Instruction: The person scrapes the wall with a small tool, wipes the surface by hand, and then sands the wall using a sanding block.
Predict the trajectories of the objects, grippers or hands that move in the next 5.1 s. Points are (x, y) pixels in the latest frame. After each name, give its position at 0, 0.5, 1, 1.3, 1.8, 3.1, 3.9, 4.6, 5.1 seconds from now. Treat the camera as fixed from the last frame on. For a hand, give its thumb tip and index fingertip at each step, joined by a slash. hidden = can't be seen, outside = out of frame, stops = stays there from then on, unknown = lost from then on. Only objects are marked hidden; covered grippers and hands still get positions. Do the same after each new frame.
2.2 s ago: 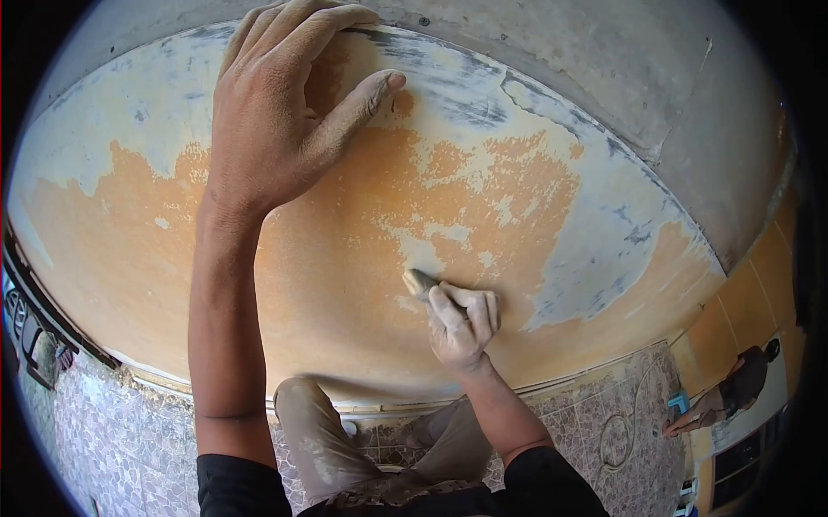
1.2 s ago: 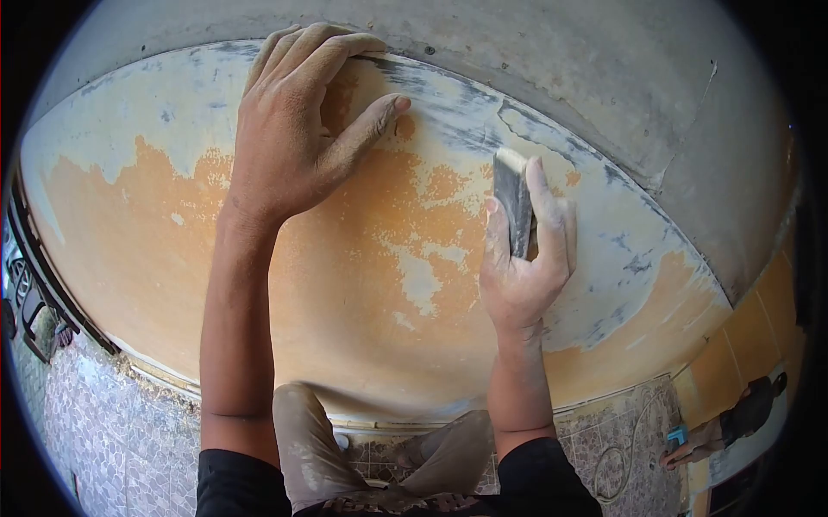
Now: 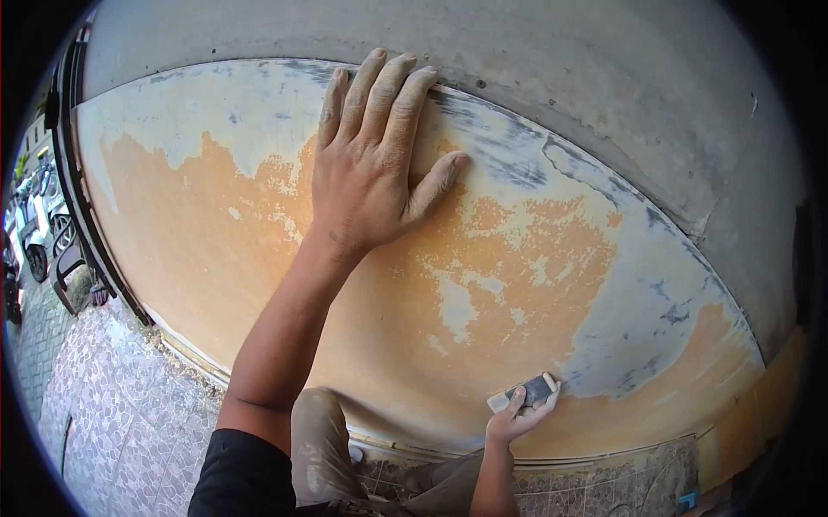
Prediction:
sanding block wrapped in gray sandpaper: (524, 394) (515, 399) (510, 449) (543, 422) (513, 424) (509, 424) (511, 425) (490, 422) (518, 414)
right hand: (523, 389)/(558, 382) (513, 394)/(549, 386) (505, 445)/(548, 436) (543, 417)/(572, 416) (511, 421)/(540, 425) (518, 419)/(524, 422) (521, 419)/(526, 422) (490, 418)/(498, 417) (506, 421)/(534, 402)

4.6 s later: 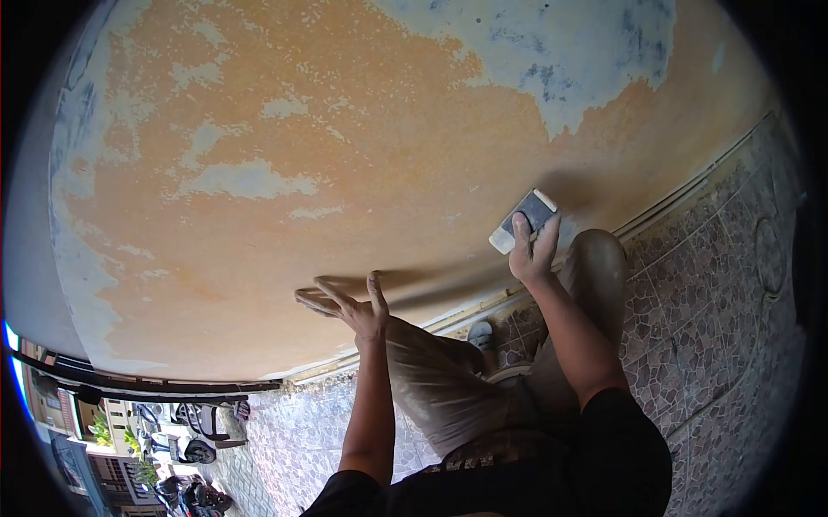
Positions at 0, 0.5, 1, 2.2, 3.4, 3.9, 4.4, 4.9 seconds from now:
sanding block wrapped in gray sandpaper: (524, 220) (515, 195) (454, 224) (483, 153) (442, 251) (448, 245) stops
left hand: (376, 275)/(311, 279) (399, 289)/(345, 282) (391, 287)/(336, 286) (402, 296)/(354, 285) stops
right hand: (518, 215)/(531, 206) (504, 217)/(524, 160) (449, 236)/(457, 211) (455, 173)/(493, 138) (440, 264)/(440, 246) (446, 254)/(450, 237) (444, 252)/(462, 229) (450, 253)/(462, 229)

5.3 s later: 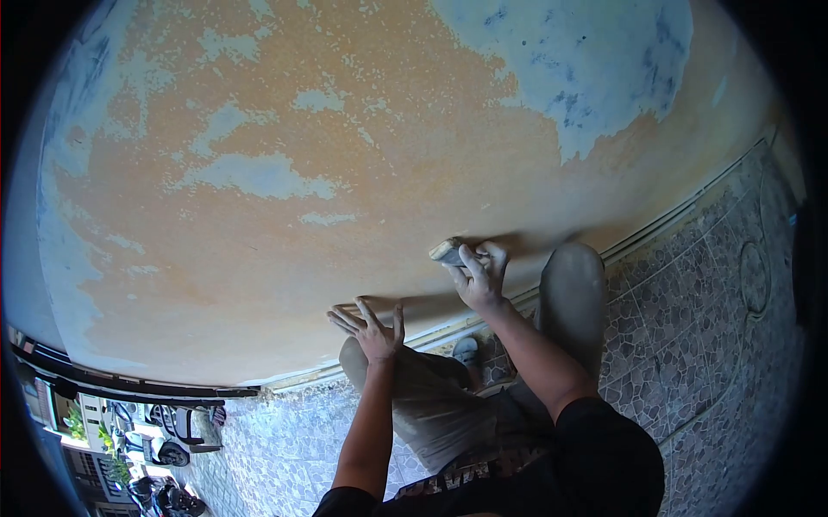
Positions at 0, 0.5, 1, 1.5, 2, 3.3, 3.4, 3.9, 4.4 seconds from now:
sanding block wrapped in gray sandpaper: (452, 253) (449, 261) (453, 254) (459, 244) (480, 227) (454, 257) (462, 236) (467, 236) (448, 241)
right hand: (447, 262)/(460, 244) (445, 269)/(455, 250) (451, 265)/(462, 243) (453, 258)/(470, 235) (464, 238)/(494, 215) (449, 268)/(459, 249) (453, 250)/(474, 225) (452, 248)/(481, 221) (434, 251)/(461, 227)

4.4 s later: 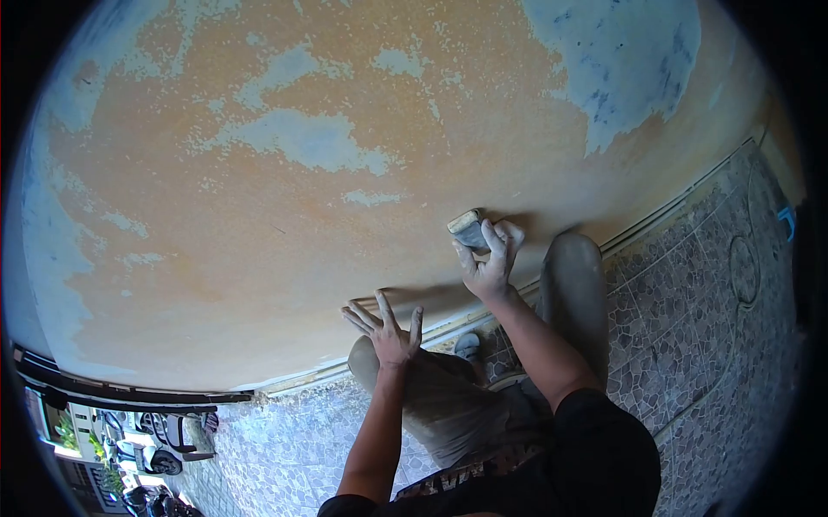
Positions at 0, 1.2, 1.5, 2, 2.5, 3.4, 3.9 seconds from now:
sanding block wrapped in gray sandpaper: (471, 231) (528, 168) (476, 244) (482, 231) (483, 217) (469, 235) (499, 205)
left hand: (421, 311)/(376, 289) (414, 309)/(367, 292) (414, 307)/(370, 291) (411, 308)/(368, 291) (396, 278)/(344, 272) (396, 301)/(365, 285) (394, 303)/(363, 289)
right hand: (455, 241)/(486, 217) (502, 183)/(545, 157) (464, 257)/(489, 234) (466, 248)/(497, 224) (467, 234)/(498, 205) (458, 249)/(478, 223) (478, 220)/(514, 192)

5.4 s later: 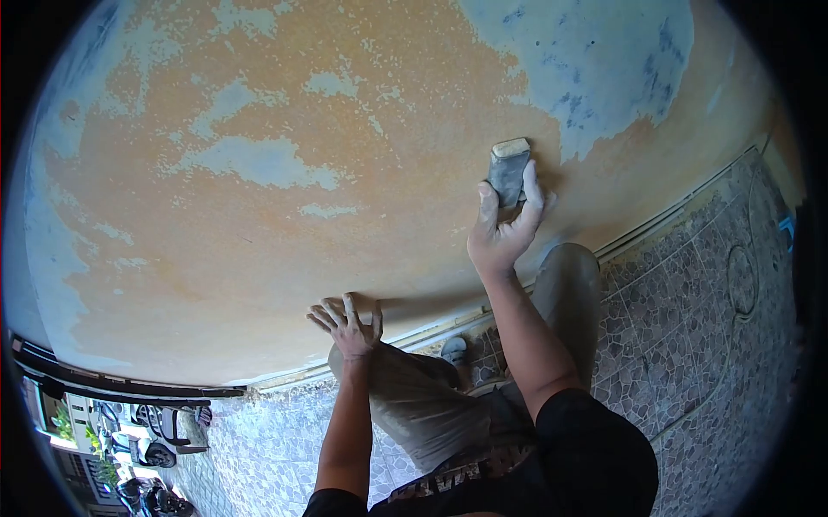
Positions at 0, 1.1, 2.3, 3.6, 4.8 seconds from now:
sanding block wrapped in gray sandpaper: (508, 173) (459, 238) (514, 176) (480, 216) (406, 221)
right hand: (467, 196)/(514, 170) (447, 249)/(470, 230) (471, 197)/(516, 176) (460, 228)/(496, 205) (403, 239)/(415, 218)

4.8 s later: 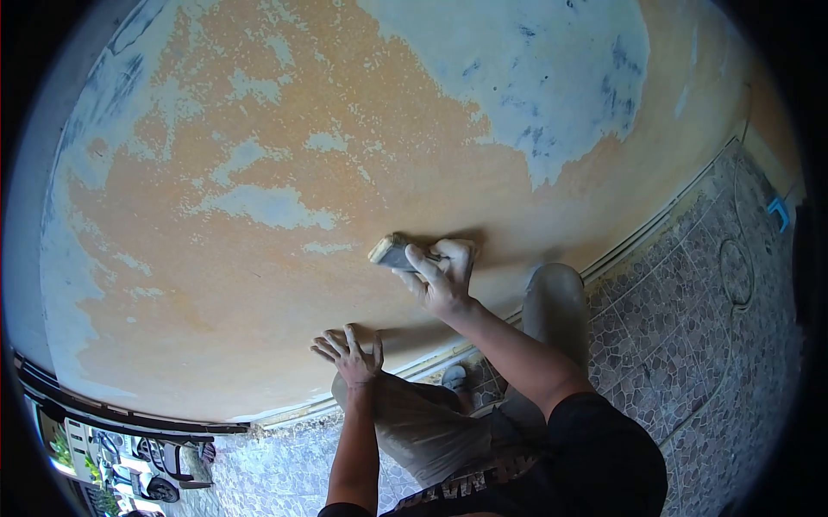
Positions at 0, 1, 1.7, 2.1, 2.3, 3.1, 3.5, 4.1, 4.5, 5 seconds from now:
sanding block wrapped in gray sandpaper: (397, 255) (403, 277) (462, 193) (483, 192) (402, 266) (401, 264) (396, 273) (518, 163) (460, 197) (494, 173)
right hand: (396, 271)/(404, 251) (409, 285)/(414, 262) (439, 207)/(479, 180) (446, 208)/(491, 182) (409, 282)/(410, 259) (415, 275)/(416, 250) (407, 282)/(402, 260) (490, 179)/(531, 156) (445, 211)/(475, 180) (458, 190)/(506, 164)

